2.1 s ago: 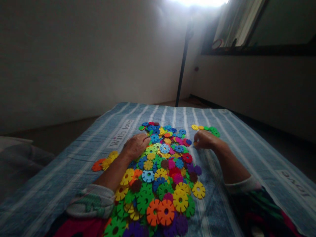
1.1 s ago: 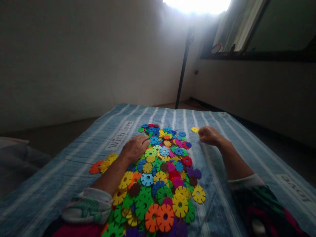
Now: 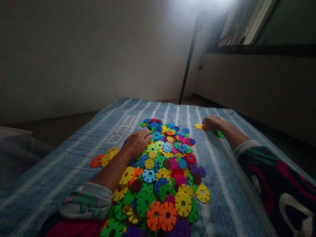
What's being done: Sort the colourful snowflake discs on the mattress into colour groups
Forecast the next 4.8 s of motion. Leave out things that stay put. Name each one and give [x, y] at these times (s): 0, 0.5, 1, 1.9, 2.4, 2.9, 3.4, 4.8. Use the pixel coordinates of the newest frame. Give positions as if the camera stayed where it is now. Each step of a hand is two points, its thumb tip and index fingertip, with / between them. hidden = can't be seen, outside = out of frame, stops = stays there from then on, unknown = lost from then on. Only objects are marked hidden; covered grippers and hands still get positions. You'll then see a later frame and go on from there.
right hand: [205, 129]/[203, 126] [194, 137]/[191, 134] [186, 143]/[184, 144] [187, 147]/[185, 148] [182, 153]/[182, 151] [181, 152]/[180, 149] [184, 146]/[182, 149] [185, 145]/[183, 150]

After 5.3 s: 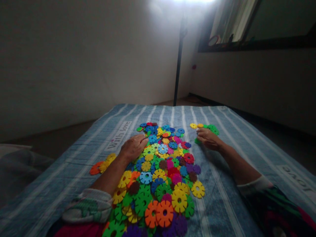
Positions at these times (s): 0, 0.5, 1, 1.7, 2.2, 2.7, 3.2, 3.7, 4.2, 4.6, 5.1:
small green snowflake disc: [197, 141] [197, 141] [196, 141] [209, 128] [209, 128] [212, 128] stops
red snowflake disc: [189, 158] [189, 158] [189, 158] [189, 158] [189, 158] [189, 158] [189, 158] [189, 158] [189, 158] [190, 161] [195, 168]
right hand: [197, 137]/[201, 144] [197, 139]/[199, 138] [195, 142]/[198, 143] [207, 127]/[207, 126] [208, 126]/[206, 125] [210, 125]/[209, 124] [212, 125]/[210, 124] [195, 142]/[195, 143] [188, 149]/[183, 149] [189, 153]/[183, 152] [188, 157]/[185, 153]

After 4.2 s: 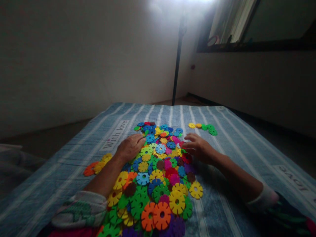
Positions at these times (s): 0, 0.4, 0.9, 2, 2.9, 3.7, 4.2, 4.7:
small yellow snowflake disc: hidden hidden [186, 152] [207, 126] hidden [198, 126] stops
red snowflake disc: [187, 159] [188, 161] [193, 168] stops
right hand: [186, 150]/[181, 149] [187, 153]/[181, 152] [186, 158]/[183, 154] [206, 126]/[205, 128] unknown

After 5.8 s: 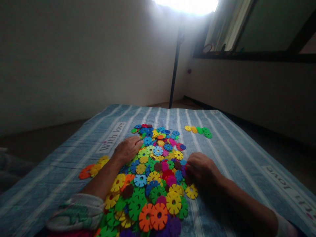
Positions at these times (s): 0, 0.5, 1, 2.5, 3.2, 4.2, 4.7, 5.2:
right hand: [188, 164]/[189, 169] [188, 165]/[189, 171] [187, 163]/[188, 167] [181, 159]/[179, 154] [181, 153]/[183, 159] [176, 196]/[190, 196] [181, 217]/[176, 204] [178, 209]/[179, 203]

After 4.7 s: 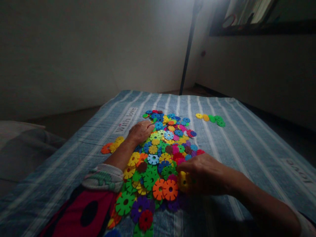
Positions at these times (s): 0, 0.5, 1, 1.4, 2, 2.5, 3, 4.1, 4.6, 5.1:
large yellow snowflake disc: [185, 181] [185, 181] [188, 180] [203, 155] [203, 153] [204, 154] [205, 154] [202, 170] [207, 167] [212, 149]
large yellow snowflake disc: [201, 173] [201, 173] [201, 173] [201, 173] [201, 173] [201, 173] [201, 173] [201, 175] [208, 170] hidden
right hand: [189, 191]/[185, 181] [186, 185]/[187, 180] [192, 184]/[193, 182] [203, 155]/[206, 156] [203, 157]/[200, 150] [203, 161]/[204, 155] [205, 160]/[205, 155] [204, 175]/[203, 176] [210, 169]/[207, 168] [212, 153]/[210, 149]

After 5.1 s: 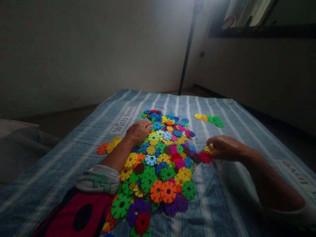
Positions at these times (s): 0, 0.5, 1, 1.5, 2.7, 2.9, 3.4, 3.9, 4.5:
large yellow snowflake disc: [210, 150] [210, 150] [209, 132] [197, 115] stops
right hand: [210, 154]/[208, 150] [211, 154]/[205, 149] [208, 137]/[204, 132] [199, 118]/[194, 113] [194, 125]/[193, 122] [198, 148]/[195, 146] [189, 175]/[184, 175] [185, 183]/[181, 174] [189, 182]/[188, 182]

